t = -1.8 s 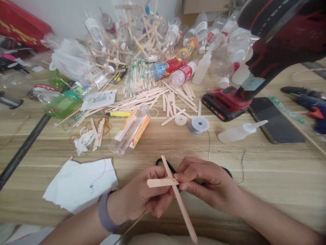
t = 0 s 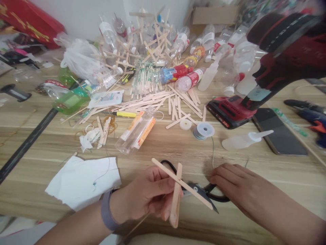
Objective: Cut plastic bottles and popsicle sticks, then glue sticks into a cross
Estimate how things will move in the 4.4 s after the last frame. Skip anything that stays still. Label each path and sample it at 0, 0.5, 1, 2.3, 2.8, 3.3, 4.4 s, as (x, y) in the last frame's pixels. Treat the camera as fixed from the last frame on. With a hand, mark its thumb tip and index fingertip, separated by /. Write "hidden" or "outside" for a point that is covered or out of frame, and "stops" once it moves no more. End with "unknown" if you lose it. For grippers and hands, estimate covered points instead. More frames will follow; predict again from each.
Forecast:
wooden popsicle stick cross: (178, 180) (167, 168) (167, 172) (160, 170) (162, 165) (176, 179) (181, 180)
black-handled scissors: (196, 189) (222, 175) hidden (216, 150) (210, 160) (200, 148) (198, 184)
left hand: (177, 178)/(171, 205) (166, 168)/(168, 187) (167, 173)/(168, 188) (156, 173)/(159, 186) (158, 168)/(163, 181) (176, 175)/(177, 192) (185, 181)/(181, 193)
right hand: (227, 181)/(207, 182) (247, 195)/(252, 217) unknown

